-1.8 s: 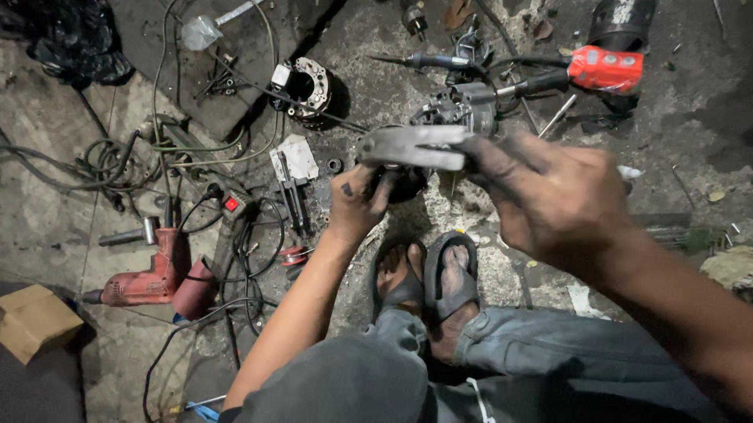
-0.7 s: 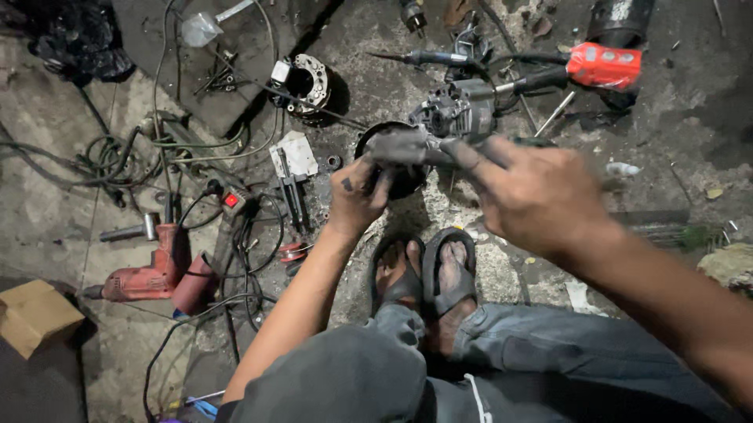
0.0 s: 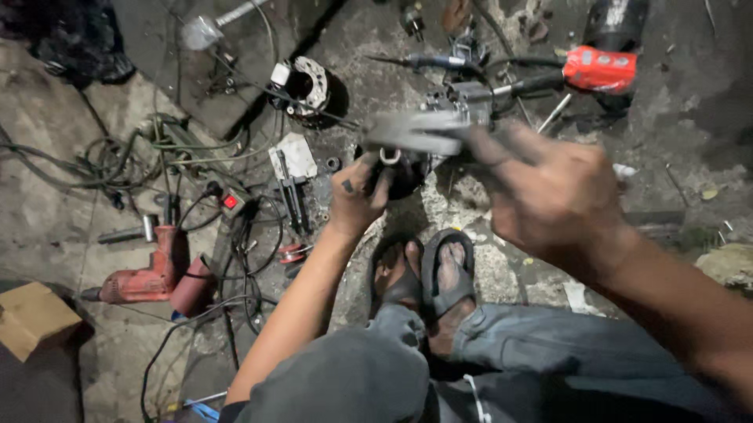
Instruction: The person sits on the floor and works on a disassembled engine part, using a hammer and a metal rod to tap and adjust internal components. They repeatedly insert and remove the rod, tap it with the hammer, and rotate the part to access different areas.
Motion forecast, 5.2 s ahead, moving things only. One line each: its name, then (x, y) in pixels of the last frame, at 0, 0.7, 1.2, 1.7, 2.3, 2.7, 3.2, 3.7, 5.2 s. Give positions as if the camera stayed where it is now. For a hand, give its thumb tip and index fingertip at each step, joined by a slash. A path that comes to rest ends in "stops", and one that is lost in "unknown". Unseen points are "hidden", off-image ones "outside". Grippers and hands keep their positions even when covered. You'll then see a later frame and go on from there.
claw hammer: (449, 139) (434, 152) (452, 137) (435, 151) (434, 151) (438, 151) (446, 138) (433, 156) (532, 258)
slim steel socket: (389, 157) (390, 157) (390, 157) hidden hidden hidden (390, 154) hidden (357, 255)
left hand: (389, 170)/(380, 148) (389, 167)/(388, 156) (389, 167)/(385, 142) (389, 168)/(386, 145) (391, 164)/(389, 149) (391, 165)/(380, 136) (390, 164)/(387, 143) (391, 159)/(385, 139) (293, 247)/(287, 255)
right hand: (482, 164)/(453, 128) (489, 174)/(457, 136) (488, 172)/(463, 127) (488, 172)/(454, 137) (487, 167)/(457, 128) (483, 181)/(452, 129) (486, 170)/(456, 136) (489, 179)/(456, 135) (536, 266)/(535, 244)

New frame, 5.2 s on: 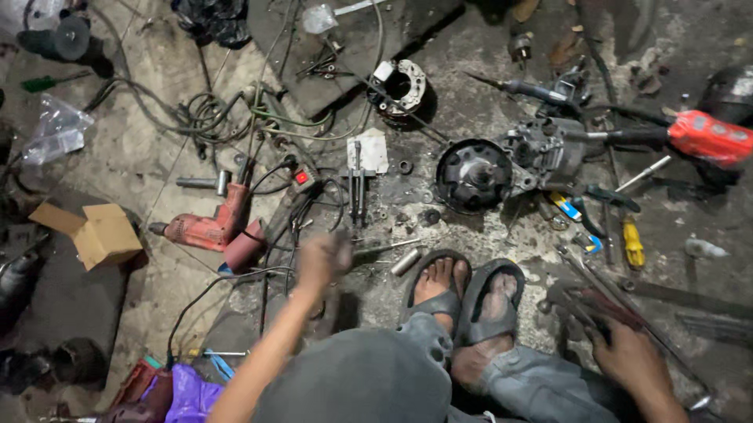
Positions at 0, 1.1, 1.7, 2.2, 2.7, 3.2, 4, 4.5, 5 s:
claw hammer: (585, 317) (585, 321) (575, 319) (574, 320) (573, 320) (572, 319) (583, 173) (591, 179) (629, 143)
T-shaped metal rod tool: (209, 183) (188, 163) (499, 139) (497, 158) (497, 168) (500, 161) (475, 170) (484, 169) (492, 156)
left hand: (349, 238)/(341, 244) (203, 169)/(182, 151) (487, 154)/(493, 105) (492, 169)/(480, 128) (485, 178)/(473, 127) (475, 181)/(496, 147) (478, 178)/(493, 157) (484, 178)/(498, 149) (479, 175)/(486, 154)
right hand: (588, 326)/(591, 304) (580, 331)/(587, 317) (579, 332)/(591, 320) (573, 330)/(585, 320) (578, 338)/(585, 325) (576, 338)/(584, 323) (600, 214)/(604, 171) (644, 230)/(624, 168) (682, 224)/(675, 165)

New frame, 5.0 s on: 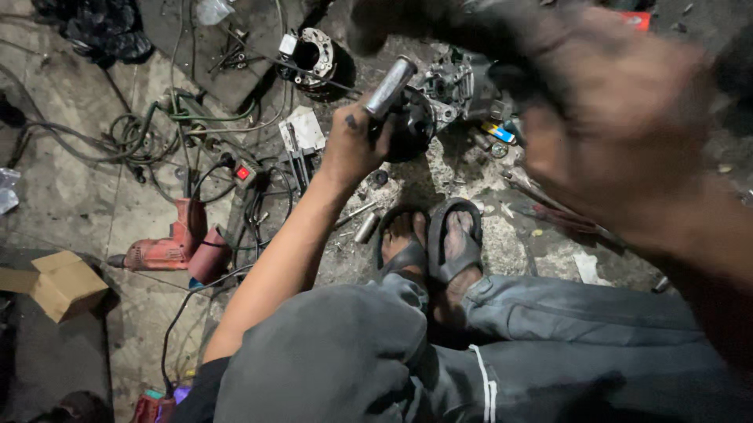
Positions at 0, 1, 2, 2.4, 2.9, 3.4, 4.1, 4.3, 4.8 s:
claw hammer: (465, 26) (547, 229) (523, 232) stops
T-shaped metal rod tool: (389, 90) (301, 119) (332, 249) (326, 255) stops
alternator rotor in round housing: (406, 126) (406, 126) (406, 126) (400, 126) (391, 123) (415, 184) (445, 260) (446, 257) (456, 242)
left hand: (394, 117)/(393, 94) (317, 146)/(310, 121) (343, 252)/(332, 226) (402, 169)/(361, 99) (401, 150)/(371, 89) (397, 231)/(390, 149) (402, 313)/(408, 251) (415, 340)/(400, 240) (443, 331)/(381, 220)
right hand: (539, 92)/(508, 34) (547, 242)/(564, 232) (496, 209)/(496, 169) (423, 164)/(424, 83) (409, 150)/(414, 80) (475, 217)/(481, 124) (493, 312)/(498, 280) (505, 303)/(498, 253) (498, 300)/(506, 250)

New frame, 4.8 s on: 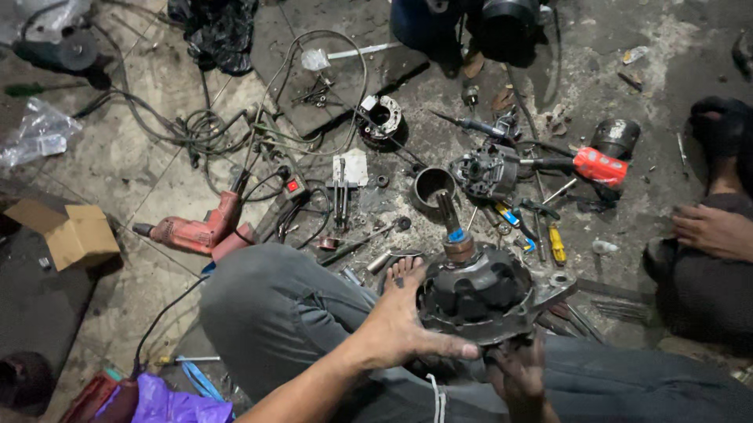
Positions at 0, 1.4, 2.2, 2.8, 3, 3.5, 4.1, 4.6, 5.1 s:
alternator rotor in round housing: (476, 291) (473, 293) (474, 296) (473, 299) (472, 297) (469, 202) (443, 203) stops
left hand: (466, 353)/(421, 259) (452, 348)/(438, 253) (446, 353)/(450, 264) (444, 355)/(436, 266) (450, 353)/(429, 264) (448, 255)/(441, 147) (428, 231)/(425, 170) (417, 230)/(427, 164) (405, 235)/(399, 175)
right hand: (496, 348)/(509, 310) (515, 302)/(471, 289) (526, 306)/(502, 283) (518, 318)/(488, 295) (516, 317)/(487, 290) (546, 231)/(527, 198) (492, 191)/(477, 181) (472, 195)/(470, 174) (484, 243)/(492, 217)

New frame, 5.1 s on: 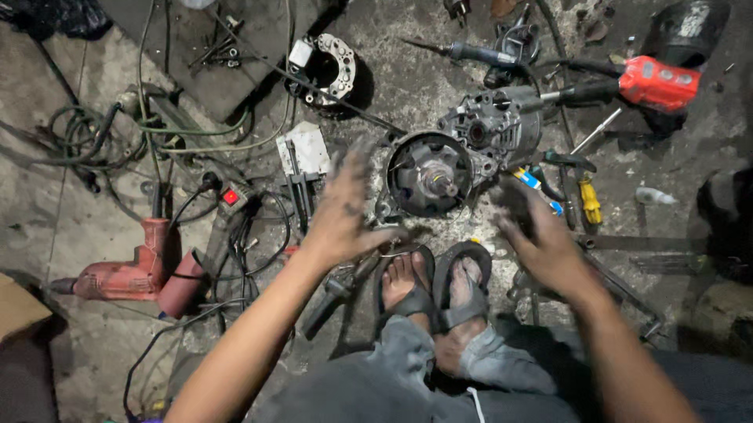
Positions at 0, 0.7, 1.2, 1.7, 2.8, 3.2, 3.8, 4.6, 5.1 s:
claw hammer: (526, 291) (537, 272) (534, 279) (575, 269) (587, 268) (647, 228) (631, 223) (595, 215) (611, 232)
T-shaped metal rod tool: (331, 298) (333, 295) (334, 293) (469, 247) (513, 226) (498, 226) (469, 221) (481, 229) (559, 295)
left hand: (392, 231)/(367, 155) (365, 284)/(351, 257) (335, 302)/(321, 283) (403, 229)/(409, 180) (434, 205)/(456, 147) (430, 204)/(444, 160) (415, 196)/(436, 157) (417, 191)/(436, 155) (438, 202)/(447, 163)
right hand: (501, 224)/(508, 183) (553, 300)/(554, 287) (551, 293)/(542, 263) (584, 292)/(597, 257) (602, 289)/(614, 262) (631, 261)/(646, 219) (614, 238)/(592, 196) (609, 234)/(599, 177) (604, 247)/(615, 232)

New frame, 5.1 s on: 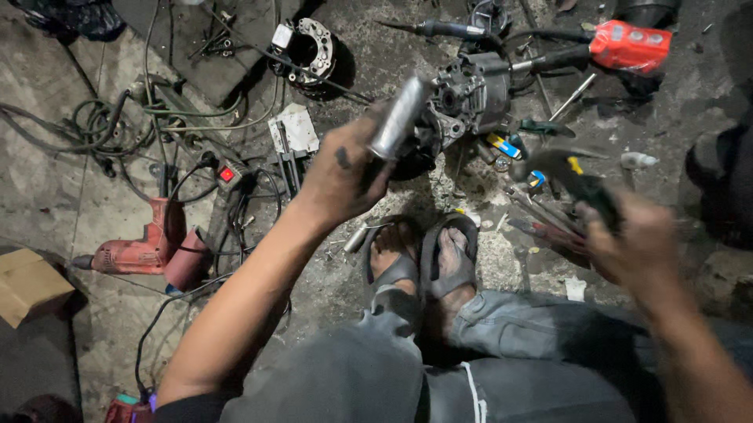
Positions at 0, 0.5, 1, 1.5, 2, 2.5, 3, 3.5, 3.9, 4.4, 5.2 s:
claw hammer: (582, 186) (527, 228) hidden hidden hidden hidden hidden hidden hidden hidden hidden
T-shaped metal rod tool: (398, 121) (335, 249) (333, 253) (331, 259) stops
alternator rotor in round housing: (414, 146) (414, 146) (414, 146) (404, 141) (399, 157) (400, 154) (402, 154) (402, 155) (405, 156) (404, 151) (403, 147)
left hand: (398, 151)/(398, 108) (338, 264)/(330, 244) (366, 224)/(328, 166) (413, 172)/(384, 101) (408, 175)/(366, 144) (406, 158)/(375, 152) (404, 159)/(371, 155) (407, 160)/(372, 159) (410, 162)/(374, 156) (408, 157)/(375, 150) (411, 146)/(368, 131)
right hand: (579, 204)/(591, 190) (523, 237)/(526, 207) (442, 184)/(459, 115) (409, 179)/(435, 107) (418, 195)/(432, 132) (429, 182)/(432, 142) (435, 176)/(429, 143) (438, 170)/(428, 145) (444, 176)/(437, 141) (445, 172)/(437, 135) (424, 174)/(435, 148)

